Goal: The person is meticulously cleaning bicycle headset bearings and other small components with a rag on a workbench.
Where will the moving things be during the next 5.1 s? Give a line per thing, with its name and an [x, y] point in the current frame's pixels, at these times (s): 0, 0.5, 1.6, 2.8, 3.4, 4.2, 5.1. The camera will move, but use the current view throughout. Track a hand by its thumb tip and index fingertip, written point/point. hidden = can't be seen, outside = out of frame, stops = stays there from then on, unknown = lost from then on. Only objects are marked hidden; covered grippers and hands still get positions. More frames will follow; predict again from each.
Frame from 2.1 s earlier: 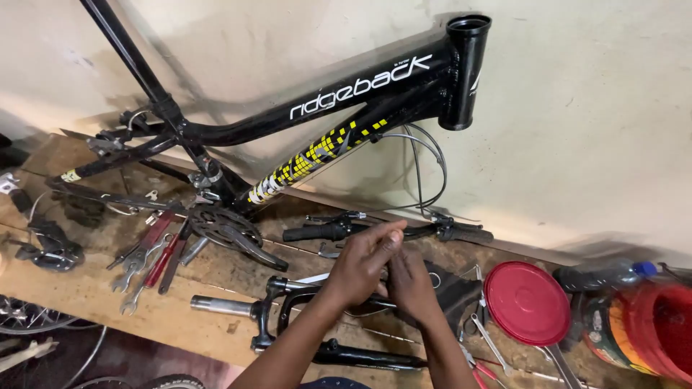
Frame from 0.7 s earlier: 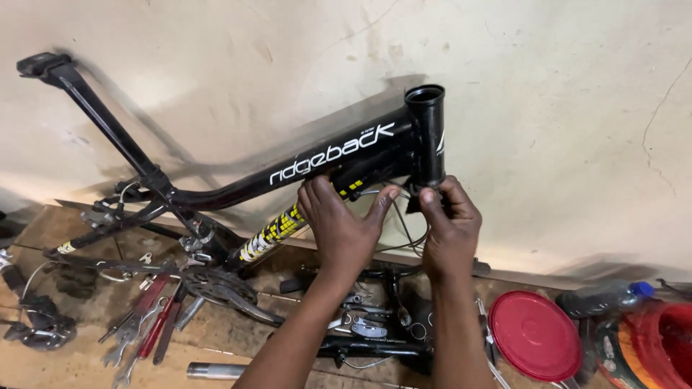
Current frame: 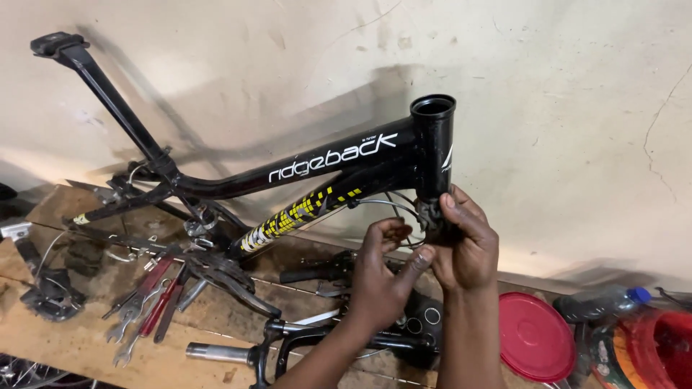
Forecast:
dirty dark rag: [435, 217] [483, 230] [442, 226] [434, 228] [443, 222] [437, 226] hidden
black Ridgeback bicycle frame: [268, 177] [268, 177] [268, 177] [268, 177] [256, 181] [254, 174] [253, 169]
left hand: [428, 252]/[406, 225] [399, 189]/[402, 175] [415, 197]/[410, 184] [398, 245]/[400, 244] [471, 150]/[409, 141] [468, 144]/[406, 132] [465, 137]/[410, 124]
right hand: [444, 198]/[434, 185] [513, 209]/[489, 216] [435, 202]/[424, 195] [444, 205]/[441, 206] [429, 206]/[432, 213] [452, 208]/[454, 202] [448, 194]/[453, 204]

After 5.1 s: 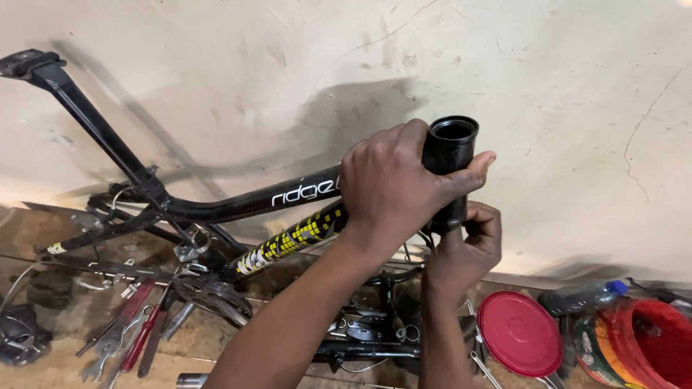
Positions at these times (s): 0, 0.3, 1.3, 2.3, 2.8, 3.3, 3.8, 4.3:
dirty dark rag: hidden hidden [461, 250] [470, 210] [477, 183] [467, 182] [445, 167] [513, 136]
black Ridgeback bicycle frame: [271, 199] [271, 201] [275, 203] [275, 207] [280, 201] stops
left hand: [486, 161]/[422, 144] [487, 164]/[424, 146] [493, 169]/[427, 156] [456, 167]/[440, 160] [410, 217]/[386, 157] [413, 220]/[382, 165] [410, 212]/[384, 161] [414, 218]/[380, 164]
right hand: [454, 209]/[461, 220] [452, 225]/[456, 225] [485, 216]/[472, 209] [445, 188]/[441, 186] [450, 184]/[493, 154] [452, 172]/[488, 162] [426, 183]/[475, 140] [488, 135]/[475, 124]

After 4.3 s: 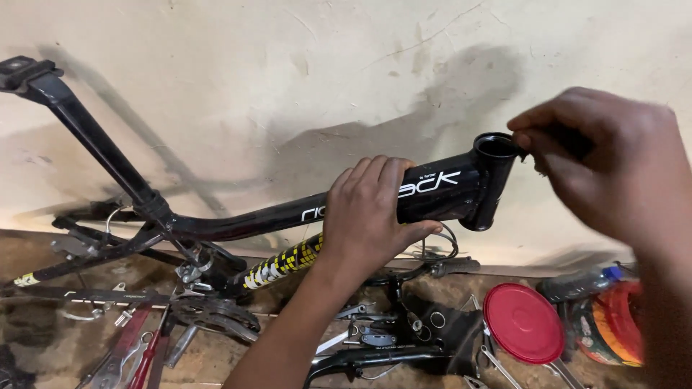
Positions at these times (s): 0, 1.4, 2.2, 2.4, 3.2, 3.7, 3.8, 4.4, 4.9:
dirty dark rag: [554, 143] [511, 136] [584, 124] [525, 134] [513, 137] [517, 134] [517, 133] [522, 129] [558, 121]
right hand: [526, 142]/[512, 131] [492, 145]/[475, 156] [530, 134]/[530, 120] [496, 143]/[489, 143] [499, 136]/[487, 138] [475, 138]/[505, 149] [468, 137]/[490, 147] [517, 127]/[503, 128] [589, 89]/[568, 77]

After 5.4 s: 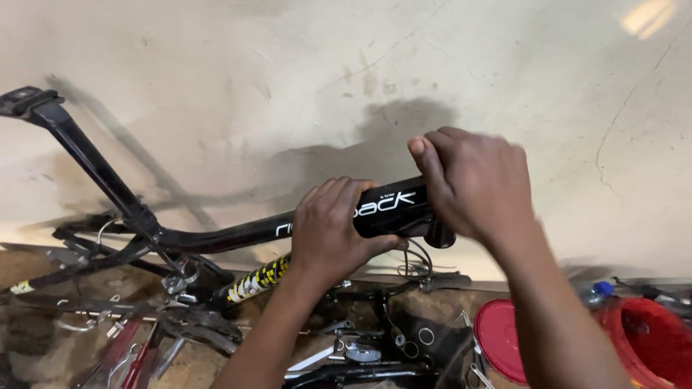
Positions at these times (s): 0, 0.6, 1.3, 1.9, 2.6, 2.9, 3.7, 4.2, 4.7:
dirty dark rag: [479, 173] [463, 206] [434, 296] [423, 293] [419, 299] [424, 313] [443, 289] [388, 319] [400, 338]
black Ridgeback bicycle frame: [275, 229] [276, 221] [274, 210] stops
left hand: [406, 240]/[371, 191] [406, 234]/[367, 174] [450, 285]/[437, 253] [428, 292]/[414, 247] [418, 299]/[398, 253] [409, 307]/[415, 257] [394, 281]/[430, 275] [370, 271]/[404, 265] [383, 273]/[374, 234]
right hand: [412, 140]/[431, 171] [480, 190]/[454, 187] [442, 249]/[418, 295] [445, 291]/[423, 276] [430, 314]/[418, 282] [425, 311]/[414, 298] [471, 278]/[449, 260] [391, 318]/[387, 305] [414, 316]/[399, 352]

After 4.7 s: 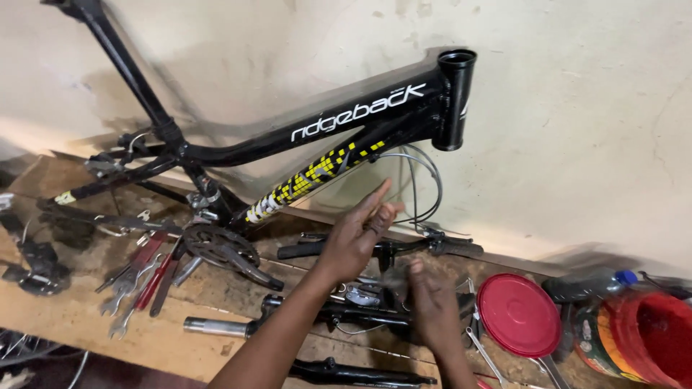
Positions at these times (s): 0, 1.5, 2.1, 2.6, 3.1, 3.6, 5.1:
dirty dark rag: [398, 281] [375, 273] [376, 283] [387, 284] [398, 286] [454, 308] hidden
left hand: [390, 210]/[388, 177] [371, 200]/[386, 190] [386, 221]/[407, 240] [391, 228]/[400, 258] [371, 252]/[387, 228] [391, 246]/[392, 244] [399, 319]/[391, 309]
right hand: [416, 262]/[395, 294] [381, 269]/[380, 275] [374, 274]/[373, 270] [376, 291]/[382, 286] [418, 281]/[416, 304] [456, 286]/[458, 282] [428, 330]/[430, 322]

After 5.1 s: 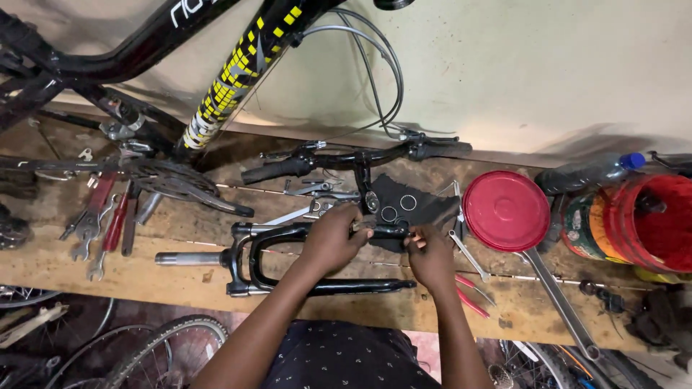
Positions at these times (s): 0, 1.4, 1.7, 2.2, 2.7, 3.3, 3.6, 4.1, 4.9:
dirty dark rag: hidden hidden hidden [454, 237] [464, 236] [464, 236] [469, 239] [451, 241] [367, 256]
black headset ring: [389, 214] [389, 214] [389, 214] [389, 214] [408, 228] [415, 234] [402, 233] [401, 228] [334, 237]
left hand: [369, 235]/[361, 226] [389, 219]/[408, 244] [423, 259]/[435, 265] [388, 239]/[376, 224] [387, 241]/[383, 238] [410, 235]/[406, 233] [400, 234]/[396, 234] [404, 234]/[403, 234] [347, 244]/[343, 236]
right hand: [407, 240]/[410, 231] [391, 244]/[386, 235] [429, 224]/[412, 248] [440, 240]/[457, 224] [408, 238]/[412, 232] [426, 242]/[420, 233] [469, 248]/[487, 227] [441, 243]/[455, 248] [397, 248]/[383, 244]

